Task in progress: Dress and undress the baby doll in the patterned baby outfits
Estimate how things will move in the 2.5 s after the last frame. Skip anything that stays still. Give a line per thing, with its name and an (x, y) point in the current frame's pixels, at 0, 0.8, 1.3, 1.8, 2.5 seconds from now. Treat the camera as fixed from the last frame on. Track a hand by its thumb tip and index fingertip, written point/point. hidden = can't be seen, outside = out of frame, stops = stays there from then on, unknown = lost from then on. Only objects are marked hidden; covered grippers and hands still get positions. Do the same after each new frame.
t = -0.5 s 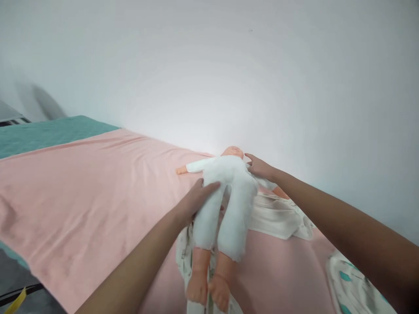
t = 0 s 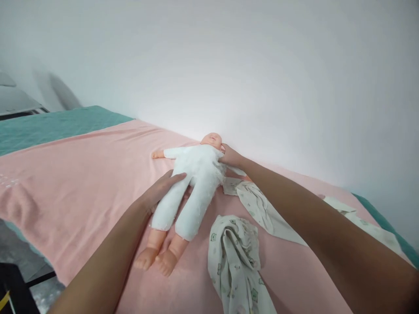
baby doll with white cloth body: (195, 172) (203, 177) stops
cream baby shirt with small olive print: (265, 209) (302, 231) (308, 242) hidden hidden
cream baby pants with small olive print: (237, 262) (237, 262) outside hidden hidden
left hand: (188, 172)/(188, 173) (232, 237)/(232, 210) (286, 237)/(268, 228) outside/(384, 216) unknown
right hand: (213, 159)/(210, 145) (291, 229)/(287, 215) (303, 234)/(302, 236) unknown

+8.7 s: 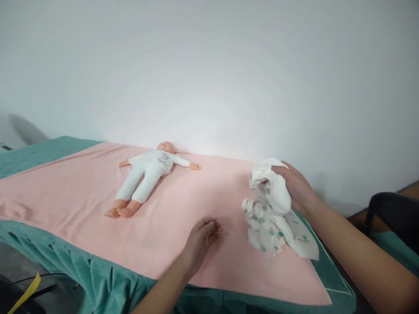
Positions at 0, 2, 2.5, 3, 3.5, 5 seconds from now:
white baby shirt with teal print: (272, 188) (198, 212) (199, 213) (204, 219) (195, 188) (226, 202)
white baby pants with teal print: (278, 231) (267, 199) (272, 206) stops
left hand: (213, 221)/(217, 220) (177, 208)/(180, 200) (184, 203)/(193, 200) (187, 207)/(201, 202) (184, 170)/(167, 159) (196, 186)/(197, 180)
right hand: (271, 167)/(271, 167) (271, 199)/(275, 200) (226, 205)/(228, 197) (197, 198)/(199, 198) (184, 159)/(180, 160) (245, 174)/(238, 180)

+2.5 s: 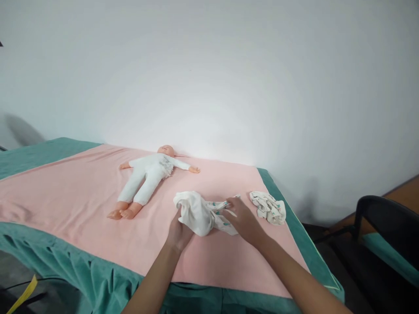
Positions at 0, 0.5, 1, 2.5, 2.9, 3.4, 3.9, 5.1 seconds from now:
white baby shirt with teal print: (200, 214) (205, 219) (200, 190) (226, 203) (224, 199) (220, 226) (216, 224) (215, 200)
left hand: (186, 204)/(194, 201) (189, 208)/(201, 204) (187, 173)/(170, 162) (197, 188)/(199, 182) (185, 181)/(183, 184) (201, 198)/(202, 195) (210, 197)/(207, 187) (209, 185)/(205, 178)
right hand: (226, 206)/(227, 199) (198, 199)/(200, 199) (190, 163)/(187, 164) (243, 177)/(237, 182) (259, 178)/(258, 179) (231, 197)/(229, 194) (224, 199)/(231, 190) (220, 186)/(227, 181)

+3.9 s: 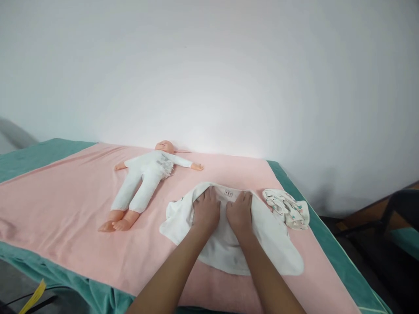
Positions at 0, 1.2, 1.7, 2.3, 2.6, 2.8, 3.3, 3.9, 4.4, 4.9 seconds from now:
white baby shirt with teal print: (226, 231) (222, 202) (223, 202) (221, 199) (220, 198) (220, 197) (220, 194) (224, 199) stops
white baby pants with teal print: (287, 208) (287, 208) (287, 208) (287, 208) (287, 208) (287, 208) (287, 208) (289, 202) (294, 210) (300, 220)
left hand: (217, 200)/(213, 188) (215, 184)/(210, 176) (219, 185)/(218, 177) (215, 179)/(213, 172) (215, 182)/(212, 175) (216, 186)/(210, 178) (216, 204)/(211, 192) (214, 215)/(212, 202) (214, 215)/(212, 202) unknown
right hand: (234, 201)/(241, 190) (227, 185)/(234, 178) (230, 182)/(239, 177) (228, 177)/(238, 172) (227, 181)/(236, 175) (224, 186)/(234, 179) (222, 202)/(230, 192) (275, 202)/(273, 192) unknown

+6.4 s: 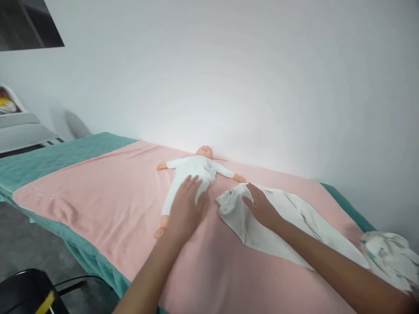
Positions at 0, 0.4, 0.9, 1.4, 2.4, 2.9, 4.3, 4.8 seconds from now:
baby doll with white cloth body: (194, 174) (196, 174) (215, 174) (302, 218) (291, 219) (297, 224) (286, 219) (284, 215)
white baby shirt with teal print: (288, 227) (288, 227) (288, 227) (288, 227) (254, 227) (254, 225) (248, 219) (253, 218)
left hand: (205, 191)/(204, 181) (181, 173)/(186, 177) (201, 172)/(209, 178) (295, 220)/(282, 210) (246, 197)/(246, 196) (234, 191)/(235, 192) (238, 191)/(237, 190) (267, 179)/(266, 183)
right hand: (244, 195)/(246, 183) (211, 152)/(216, 154) (224, 139)/(228, 150) unknown

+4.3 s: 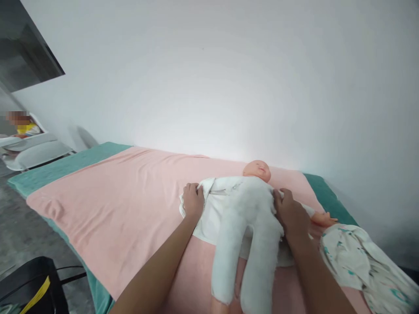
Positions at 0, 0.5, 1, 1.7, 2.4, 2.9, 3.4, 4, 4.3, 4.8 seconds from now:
baby doll with white cloth body: (250, 212) (247, 208) (242, 207) (236, 207) (237, 208) (235, 208) (236, 210) (238, 214) (235, 209) (235, 208)
white baby shirt with teal print: (215, 214) (214, 212) (222, 190) (224, 196) (222, 202) (221, 202) (223, 202) (226, 190) (226, 189) (228, 184)
left hand: (200, 186)/(201, 186) (223, 172)/(225, 176) (250, 172)/(249, 176) (209, 217)/(210, 202) (206, 233)/(214, 227) (207, 229)/(205, 226) (196, 223)/(199, 214) (265, 188)/(265, 185) (283, 204)/(289, 200) (276, 194)/(281, 187)
right hand: (277, 191)/(281, 192) (272, 187)/(272, 185) unknown

